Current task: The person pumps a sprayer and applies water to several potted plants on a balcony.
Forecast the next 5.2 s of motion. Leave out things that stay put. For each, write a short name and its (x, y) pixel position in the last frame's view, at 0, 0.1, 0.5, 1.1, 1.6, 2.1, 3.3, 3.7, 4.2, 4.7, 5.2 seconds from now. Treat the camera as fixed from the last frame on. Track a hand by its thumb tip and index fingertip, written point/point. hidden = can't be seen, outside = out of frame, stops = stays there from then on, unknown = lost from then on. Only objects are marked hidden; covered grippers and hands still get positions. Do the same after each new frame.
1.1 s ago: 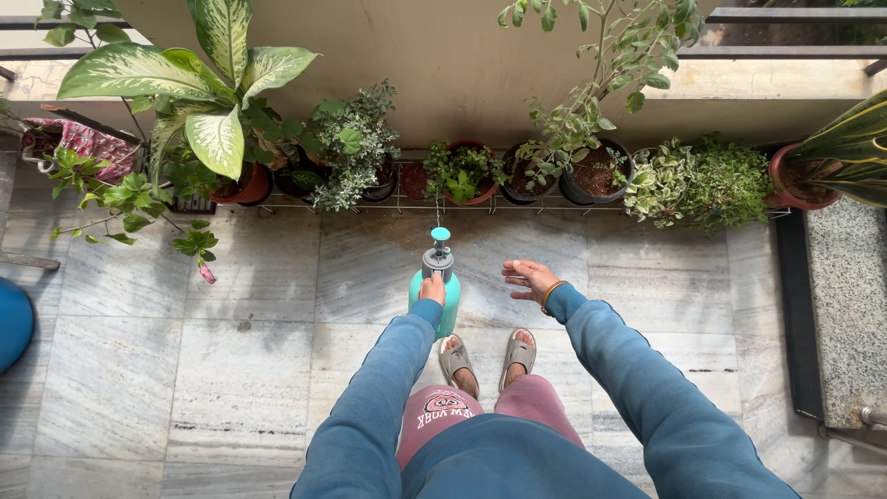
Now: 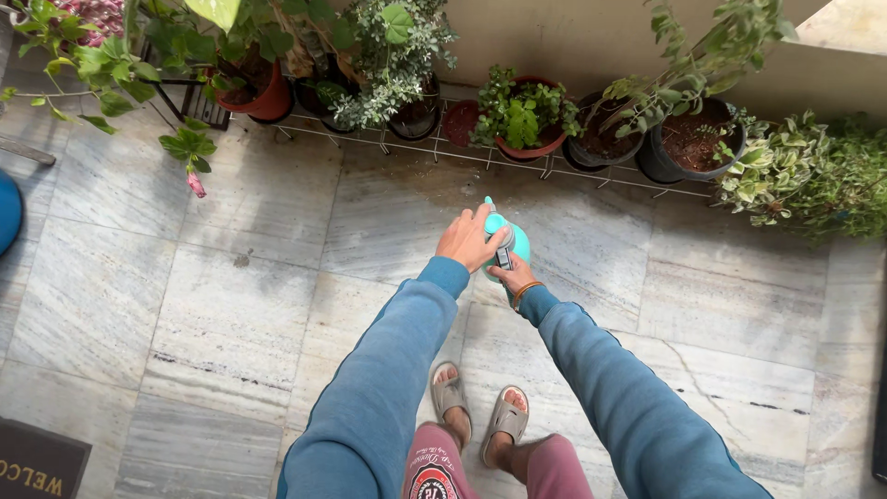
turquoise pump sprayer: (506, 248) (504, 243) (488, 254) (477, 260) (474, 260) (477, 268) (479, 265) stops
left hand: (502, 232)/(486, 216) (509, 229)/(495, 213) (501, 233)/(492, 229) (484, 253)/(479, 250) (483, 249)/(477, 247) (491, 244)/(485, 242) (489, 243)/(484, 242) (483, 237)/(479, 236) (489, 242)/(484, 241) (492, 234)/(485, 233) (490, 233)/(486, 234)
right hand: (488, 266)/(495, 262) (489, 263)/(494, 259) (480, 258)/(483, 257) (469, 267)/(474, 269) (465, 267)/(469, 268) (472, 266)/(474, 269) stops

